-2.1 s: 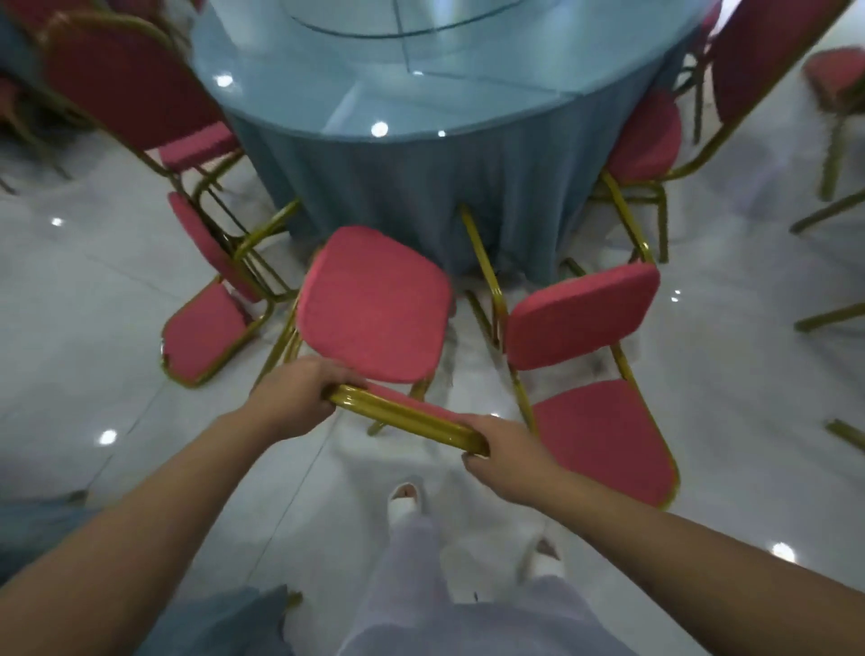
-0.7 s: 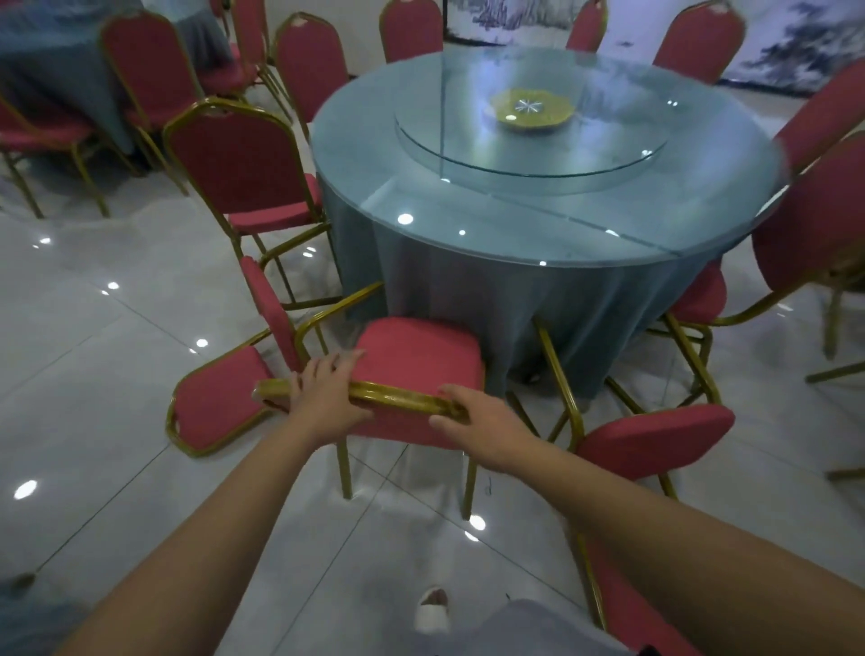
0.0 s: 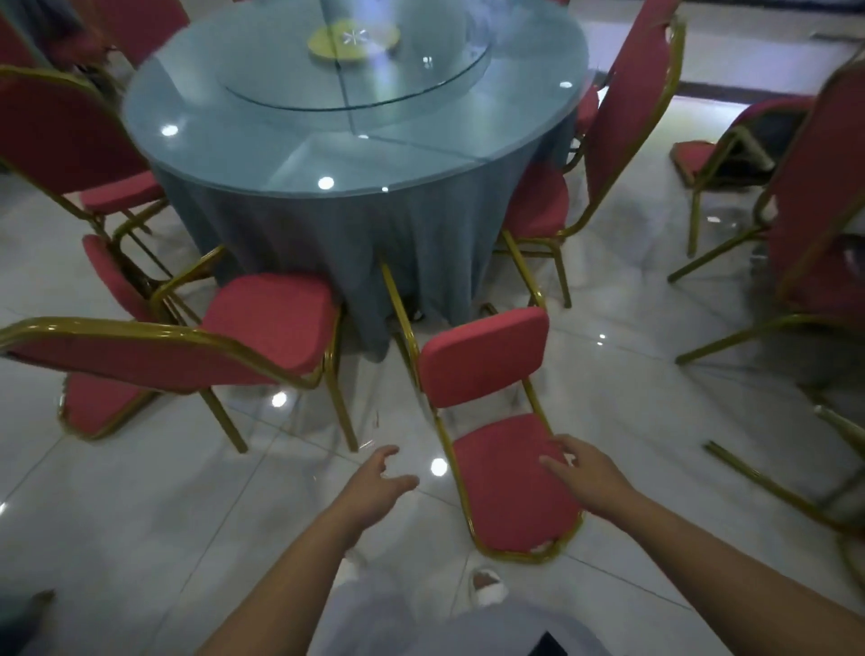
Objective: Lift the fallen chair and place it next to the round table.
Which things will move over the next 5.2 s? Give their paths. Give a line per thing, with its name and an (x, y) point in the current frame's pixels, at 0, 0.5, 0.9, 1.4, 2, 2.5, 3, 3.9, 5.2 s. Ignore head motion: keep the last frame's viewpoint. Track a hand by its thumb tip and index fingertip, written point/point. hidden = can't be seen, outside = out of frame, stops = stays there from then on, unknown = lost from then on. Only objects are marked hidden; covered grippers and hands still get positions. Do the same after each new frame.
red chair with gold frame: (493, 399) (493, 399) (493, 399) (493, 399) (493, 399) (494, 433) (522, 423) (493, 342) (387, 320)
left hand: (419, 477)/(401, 446) (441, 569)/(422, 540) (490, 626)/(461, 602) (596, 644)/(558, 632) (513, 576)/(497, 574) (477, 513)/(467, 511) (518, 543)/(511, 545) (520, 410)/(515, 416) outside
right hand: (537, 456)/(547, 438) (597, 559)/(601, 529) (683, 592)/(682, 551) (745, 488)/(737, 461) (613, 502)/(620, 486) (557, 479)/(562, 474) (631, 490)/(634, 486) (676, 310)/(685, 334) outside

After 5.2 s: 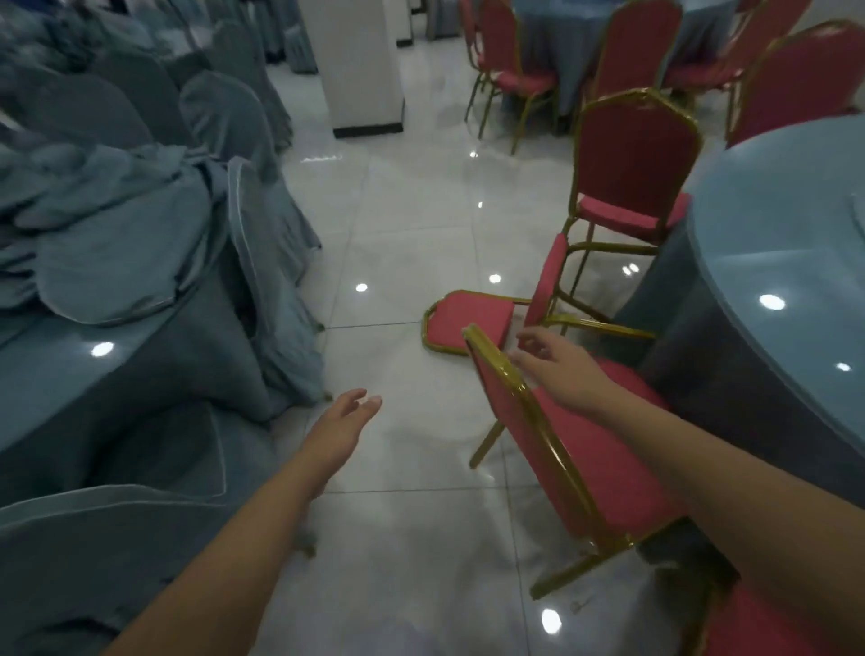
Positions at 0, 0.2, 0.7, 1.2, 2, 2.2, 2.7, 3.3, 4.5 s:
red chair with gold frame: (520, 304) (520, 304) (520, 304) (520, 304) (520, 304) (520, 304) (520, 304) (503, 307) (546, 282)
left hand: (378, 395)/(371, 389) (345, 333)/(338, 335) (371, 213)/(369, 219) (436, 148)/(435, 155) (476, 165)/(483, 171) (464, 192)/(470, 198) (466, 275)/(473, 276) (459, 269)/(457, 273) (472, 117)/(483, 122)
right hand: (506, 346)/(512, 333) (439, 294)/(450, 282) (450, 234)/(464, 241) (495, 185)/(507, 194) (458, 202)/(462, 221) (441, 225)/(444, 246) (438, 314)/(436, 335) (435, 313)/(430, 321) (482, 135)/(484, 146)

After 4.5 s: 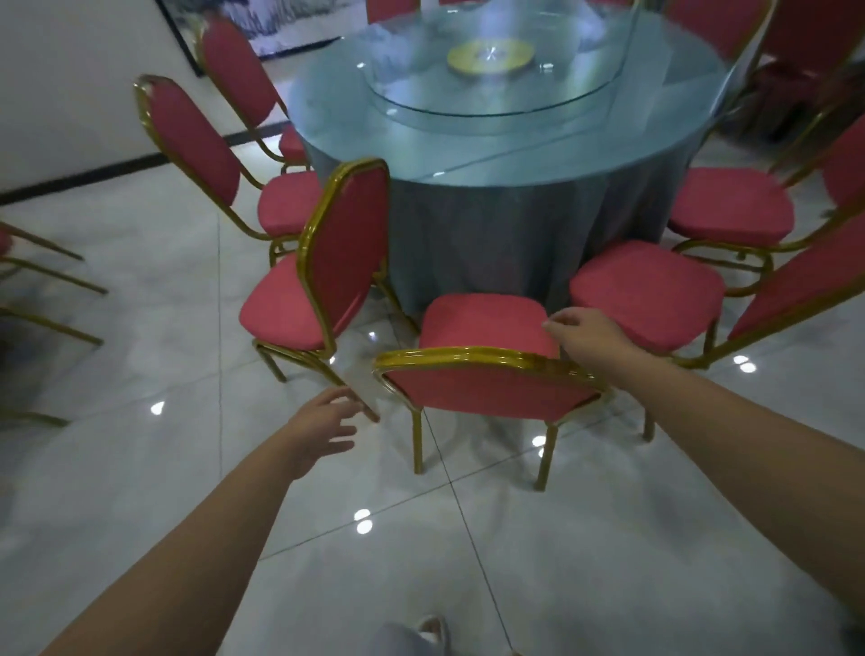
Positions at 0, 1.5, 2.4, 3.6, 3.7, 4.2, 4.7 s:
red chair with gold frame: (322, 277) (307, 246) (252, 265) (287, 279) (292, 277) (307, 265) (311, 269)
left hand: (360, 410)/(356, 393) (314, 252)/(322, 219) (130, 237)/(149, 237) (147, 211)/(154, 219) (153, 203)/(160, 214) (173, 184)/(175, 194) (90, 176)/(101, 181)
right hand: (541, 321)/(541, 325) (371, 176)/(359, 175) (203, 267)/(215, 255) (190, 278)/(194, 252) (196, 269)/(198, 244) (210, 244)/(212, 224) (136, 150)/(138, 151)

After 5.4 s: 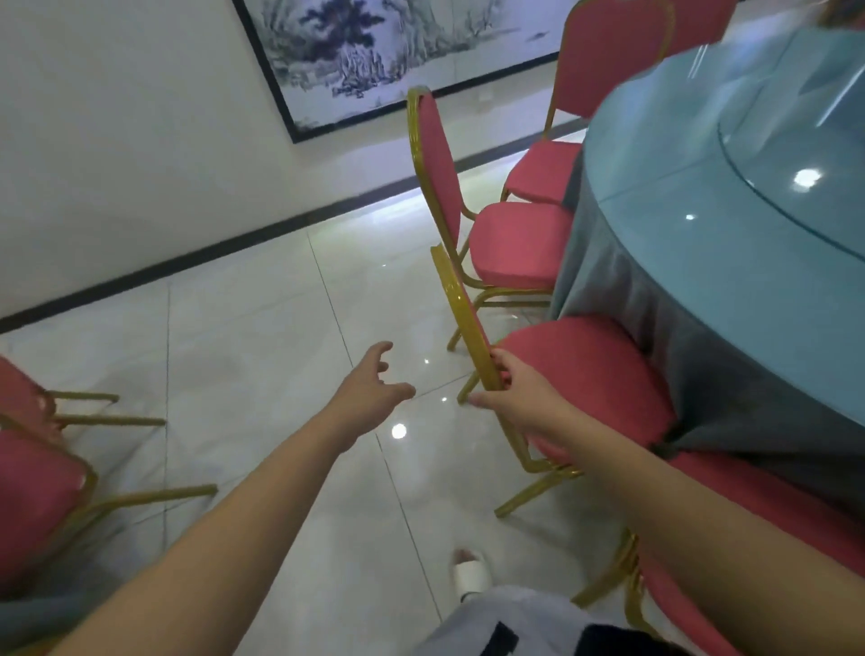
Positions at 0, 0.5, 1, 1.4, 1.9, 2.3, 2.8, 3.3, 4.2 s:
red chair with gold frame: (547, 385) (551, 380) (544, 393) (527, 401) (538, 399) (552, 407) stops
left hand: (413, 382)/(389, 340) (437, 283)/(460, 270) (414, 279)/(413, 283) (388, 282)/(394, 293) (408, 269)/(416, 280) (392, 287)/(433, 253) (364, 235)/(389, 194) (355, 146)/(374, 100) (422, 106)/(435, 116)
right hand: (463, 397)/(481, 356) (475, 367)/(471, 337) (442, 377)/(433, 371) (418, 383)/(420, 356) (434, 364)/(424, 354) (397, 321)/(442, 324) (388, 226)/(433, 228) (360, 155)/(403, 151) (415, 129)/(426, 132)

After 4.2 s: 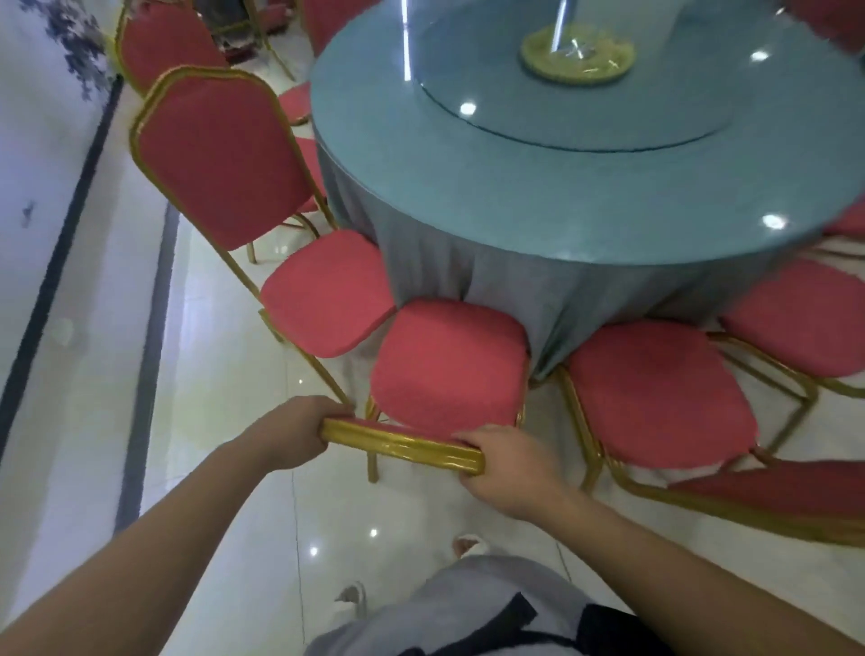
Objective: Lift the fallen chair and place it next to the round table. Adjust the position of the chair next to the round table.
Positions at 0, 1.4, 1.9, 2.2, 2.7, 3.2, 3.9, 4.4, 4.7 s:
red chair with gold frame: (439, 392) (459, 396) stops
red chair with gold frame: (277, 230) (277, 230) (277, 230) (277, 230) (277, 230) (262, 224) (209, 233) (175, 253) (184, 259)
left hand: (319, 438)/(351, 417) (206, 333)/(199, 306) (45, 278)/(45, 254) (11, 211)/(14, 190) (30, 129)/(32, 101) (137, 95)/(160, 59) (137, 129)/(151, 133) (52, 200)/(74, 203) (70, 222)/(89, 222)
right hand: (462, 465)/(450, 444) (281, 320)/(313, 305) (121, 259)/(169, 234) (84, 195)/(137, 173) (128, 99)/(192, 112) (140, 126)/(186, 113) (52, 185)/(101, 151) (34, 269)/(58, 228) (74, 287)/(97, 260)

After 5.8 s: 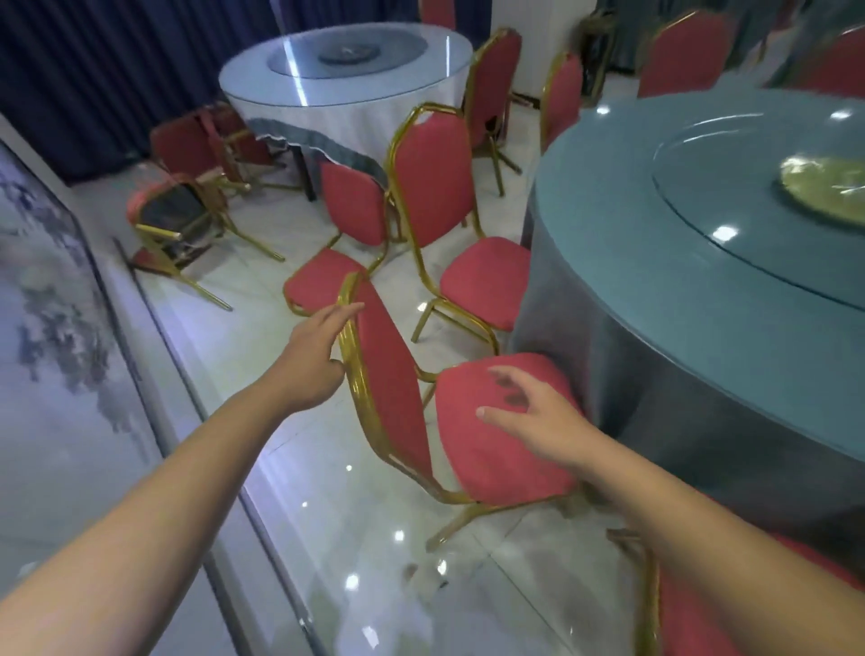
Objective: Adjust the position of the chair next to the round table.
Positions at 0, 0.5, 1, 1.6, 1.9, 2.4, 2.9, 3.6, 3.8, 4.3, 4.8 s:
red chair with gold frame: (446, 413) (446, 413) (464, 423) (479, 444) (510, 457) (506, 461) (524, 463) stops
left hand: (328, 364)/(359, 302) (319, 292)/(364, 248) (351, 292)/(381, 296) (348, 327)/(365, 338) (366, 352)/(383, 366) (366, 355)/(397, 367) (354, 290)/(384, 277) (305, 164)/(319, 152) (315, 146)/(327, 133) (366, 112)/(379, 98) (420, 113)/(445, 99)
right hand: (479, 407)/(486, 365) (411, 282)/(426, 267) (402, 306)/(426, 311) (366, 399)/(376, 377) (414, 434)/(417, 422) (402, 426)/(411, 421) (400, 287)/(428, 292) (335, 157)/(363, 150) (344, 141)/(365, 134) (389, 100)/(423, 103) (414, 124)/(429, 125)

